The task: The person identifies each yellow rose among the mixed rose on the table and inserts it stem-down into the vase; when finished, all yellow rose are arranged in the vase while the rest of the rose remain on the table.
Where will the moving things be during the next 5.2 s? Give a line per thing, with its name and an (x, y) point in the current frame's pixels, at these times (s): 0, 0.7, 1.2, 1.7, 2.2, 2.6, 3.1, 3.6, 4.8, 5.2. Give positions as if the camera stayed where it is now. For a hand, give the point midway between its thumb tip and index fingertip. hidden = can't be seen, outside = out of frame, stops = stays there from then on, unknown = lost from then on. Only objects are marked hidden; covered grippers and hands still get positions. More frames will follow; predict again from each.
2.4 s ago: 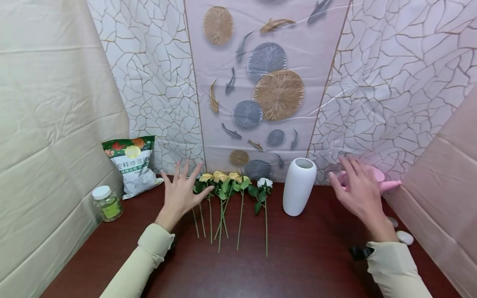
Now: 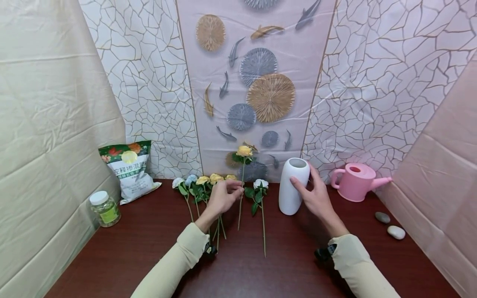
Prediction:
yellow rose: (243, 175) (252, 162) (263, 132) (271, 111) (292, 125) (305, 133) (308, 150) (304, 155) (293, 154) (293, 154)
left hand: (248, 186) (256, 175) (269, 147) (282, 127) (298, 140) (304, 151) (306, 156) (296, 157) (222, 187) (219, 196)

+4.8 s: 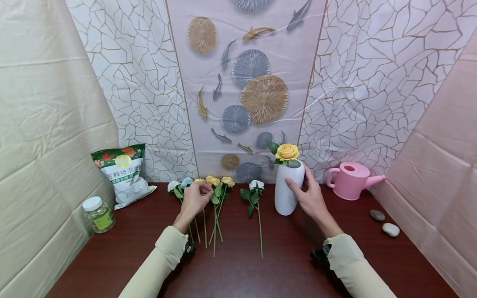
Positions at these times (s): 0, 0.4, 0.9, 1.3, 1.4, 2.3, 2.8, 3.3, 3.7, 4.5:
yellow rose: (215, 204) (215, 204) (215, 204) (217, 204) (217, 204) (218, 184) (223, 172) (248, 153) (273, 138) (264, 120)
left hand: (217, 189) (214, 198) (220, 203) (221, 206) (221, 206) (223, 185) (228, 174) (255, 162) (280, 147) (273, 129)

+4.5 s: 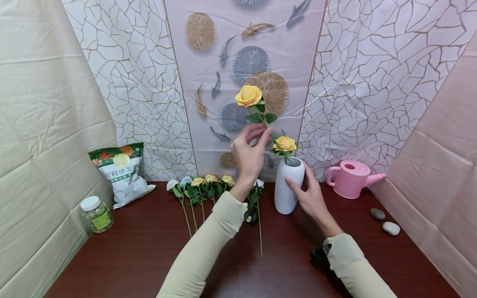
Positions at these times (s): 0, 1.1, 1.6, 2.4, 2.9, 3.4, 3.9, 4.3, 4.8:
yellow rose: (263, 118) (285, 143) (288, 148) (289, 142) stops
left hand: (273, 128) (287, 152) (289, 149) (284, 155) (241, 169) (220, 190) (220, 198) (222, 203) (223, 204)

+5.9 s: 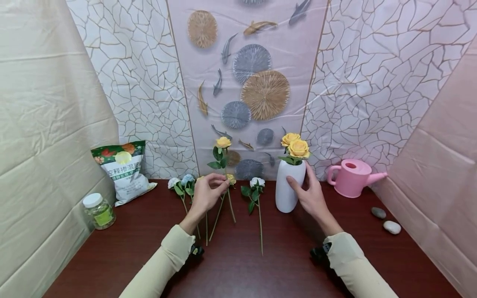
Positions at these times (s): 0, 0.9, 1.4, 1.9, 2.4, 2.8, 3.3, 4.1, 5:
yellow rose: (225, 169) (247, 111) (255, 114) (264, 123) (273, 135) (277, 138) (281, 139) (285, 142) (287, 141)
left hand: (233, 180) (260, 129) (269, 128) (277, 137) (285, 148) (289, 154) (288, 148) (287, 155) (291, 146)

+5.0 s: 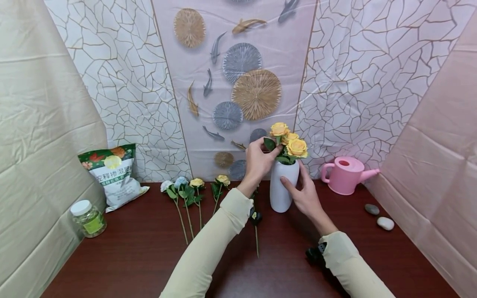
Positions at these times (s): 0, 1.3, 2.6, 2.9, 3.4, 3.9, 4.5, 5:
yellow rose: (218, 198) (218, 198) (215, 204) (215, 203) (218, 200) (219, 178) (219, 140) (223, 119)
left hand: (283, 146) (230, 179) (221, 208) (222, 206) (225, 204) (228, 187) (245, 153) (257, 133)

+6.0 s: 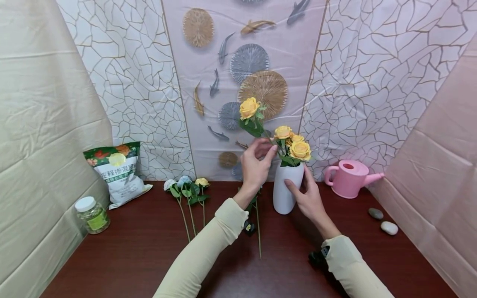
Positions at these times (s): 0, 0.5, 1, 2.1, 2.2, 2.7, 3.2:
yellow rose: (262, 130) (269, 137) (270, 136) (278, 139) stops
left hand: (279, 144) (283, 149) (279, 145) (286, 147) (287, 148) (287, 152) (274, 156)

